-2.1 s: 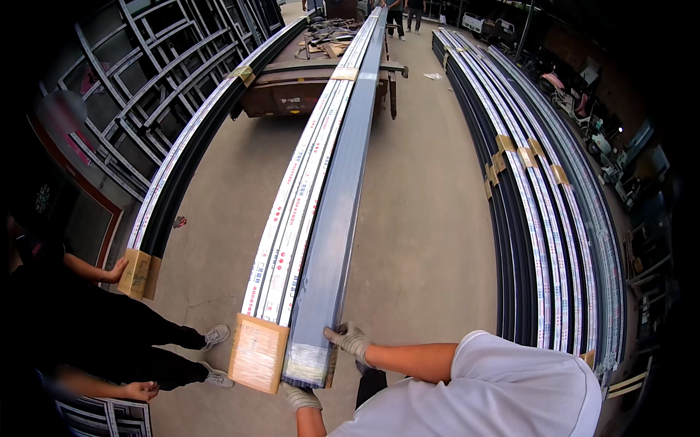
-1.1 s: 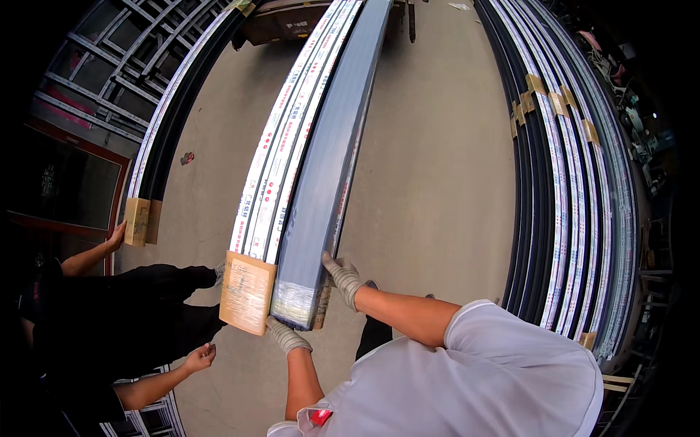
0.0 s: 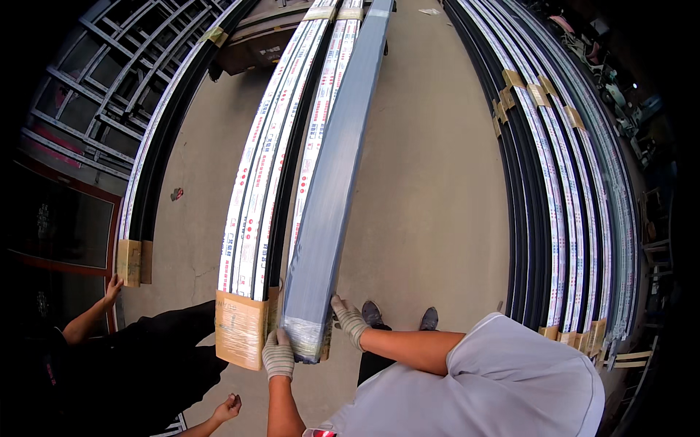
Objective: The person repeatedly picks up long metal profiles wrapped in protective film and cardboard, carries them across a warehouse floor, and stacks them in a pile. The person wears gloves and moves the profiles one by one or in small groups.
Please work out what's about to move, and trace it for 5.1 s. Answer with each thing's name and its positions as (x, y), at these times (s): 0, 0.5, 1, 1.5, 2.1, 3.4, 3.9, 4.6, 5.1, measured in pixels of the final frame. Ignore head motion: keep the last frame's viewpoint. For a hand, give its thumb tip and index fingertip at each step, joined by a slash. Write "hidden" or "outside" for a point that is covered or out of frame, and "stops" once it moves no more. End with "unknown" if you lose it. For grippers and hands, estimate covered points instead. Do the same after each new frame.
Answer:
grey-blue film-wrapped profile bundle: (334, 180) (353, 140) (414, 161) (528, 208) (581, 225) (615, 281) stops
left hand: (281, 329)/(283, 329) (297, 313)/(287, 315) (379, 327)/(358, 325) (509, 333)/(496, 330) (562, 335)/(549, 342) (596, 355)/(588, 359) (563, 382)/(554, 389) (530, 436)/outside outside
right hand: (334, 296)/(333, 304) (322, 294)/(322, 299) (393, 314)/(397, 304) (529, 325)/(517, 319) (576, 334)/(564, 331) (596, 356)/(592, 360) (578, 369)/(577, 369) (572, 401)/(569, 401) (575, 404)/(573, 404)

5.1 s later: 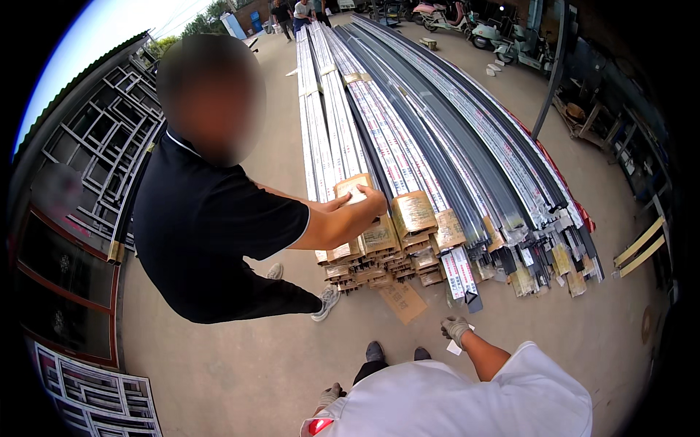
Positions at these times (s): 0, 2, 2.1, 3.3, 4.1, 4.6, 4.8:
left hand: (342, 382)/(342, 387) outside outside (269, 418)/(274, 423) (285, 430)/(290, 431) outside outside
right hand: (446, 324)/(446, 325) (442, 337)/(444, 333) (441, 334)/(443, 330) (422, 335)/(425, 334) (359, 355)/(366, 352) (333, 348)/(341, 346) (309, 354)/(317, 351)

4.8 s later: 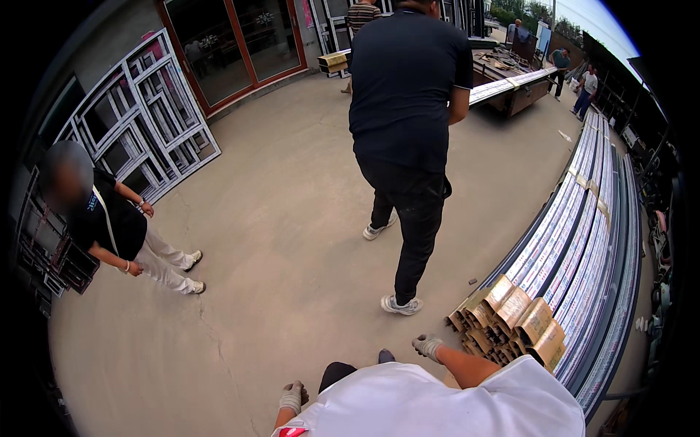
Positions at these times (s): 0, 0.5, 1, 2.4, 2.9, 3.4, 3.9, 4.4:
white profile bundle with cardboard end: (335, 59) (335, 59) (335, 59) (335, 59) (335, 59) (335, 59) (335, 59) (369, 47)
left hand: (299, 383)/(302, 388) (264, 368)/(267, 373) (231, 313)/(233, 319) (213, 186)/(213, 190) (229, 161)/(228, 163) (234, 132)/(233, 134) (268, 87)/(268, 91) (320, 70)/(321, 78)
right hand: (413, 343)/(415, 346) (366, 317)/(371, 320) (329, 283)/(336, 288) (291, 187)/(293, 195) (291, 152)/(292, 158) (304, 88)/(307, 95) (327, 71)/(331, 78) (337, 72)/(343, 82)

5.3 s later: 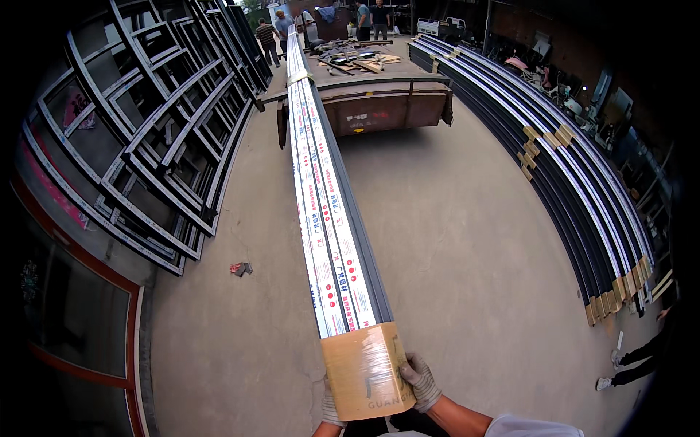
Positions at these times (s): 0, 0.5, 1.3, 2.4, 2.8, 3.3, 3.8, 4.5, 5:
white profile bundle with cardboard end: (330, 213) (331, 205) (451, 50) (597, 129) (621, 173) (637, 201) (643, 214) (647, 227) (650, 225)
left hand: (329, 374)/(347, 370) (314, 387)/(342, 369) unknown
right hand: (404, 365)/(397, 358) (406, 398)/(400, 361) unknown

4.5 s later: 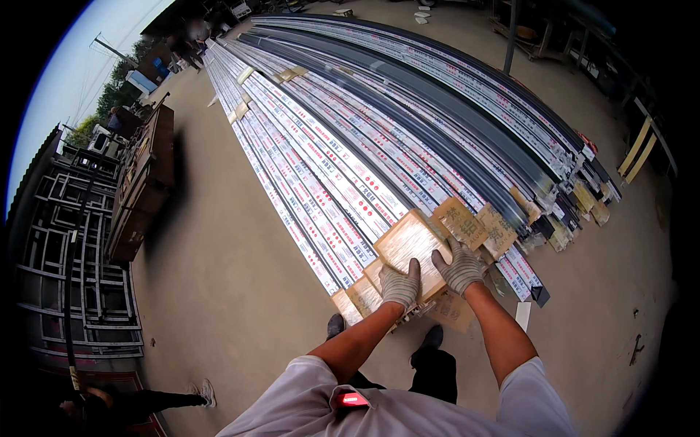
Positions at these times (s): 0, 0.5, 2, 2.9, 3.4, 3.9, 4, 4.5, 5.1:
white profile bundle with cardboard end: (334, 169) (349, 152) (314, 142) (321, 434) hidden hidden hidden hidden hidden
left hand: (415, 261)/(391, 266) (413, 259)/(393, 262) (423, 385)/(420, 389) outside outside unknown
right hand: (437, 254)/(455, 237) (435, 256)/(452, 239) (447, 247)/(450, 245) outside outside outside unknown

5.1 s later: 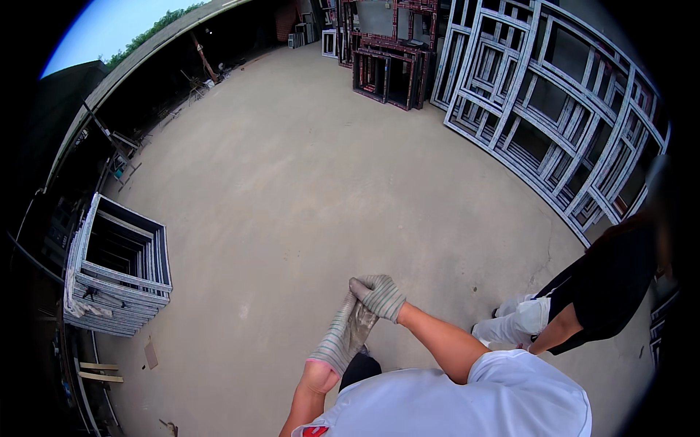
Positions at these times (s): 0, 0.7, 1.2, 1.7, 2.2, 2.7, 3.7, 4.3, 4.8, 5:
grey striped work glove: (346, 333) (331, 150) (302, 95) (307, 88) (305, 74) (306, 55) (306, 41) (302, 35) (297, 36) (295, 36)
left hand: (338, 327)/(354, 311) (335, 139)/(339, 140) (303, 91)/(312, 94) (303, 80)/(309, 82) (302, 69)/(305, 70) (301, 53)/(306, 55) (304, 40)/(305, 40) (302, 33)/(304, 34) (295, 35)/(297, 36) (293, 35)/(294, 35)
right hand: (356, 280)/(357, 292) (324, 135)/(324, 141) (306, 92)/(303, 85) (305, 81)/(304, 79) (304, 68)/(303, 66) (305, 50)/(306, 49) (305, 34)/(306, 36) (302, 33)/(302, 33) (296, 33)/(296, 33) (294, 32)/(294, 32)

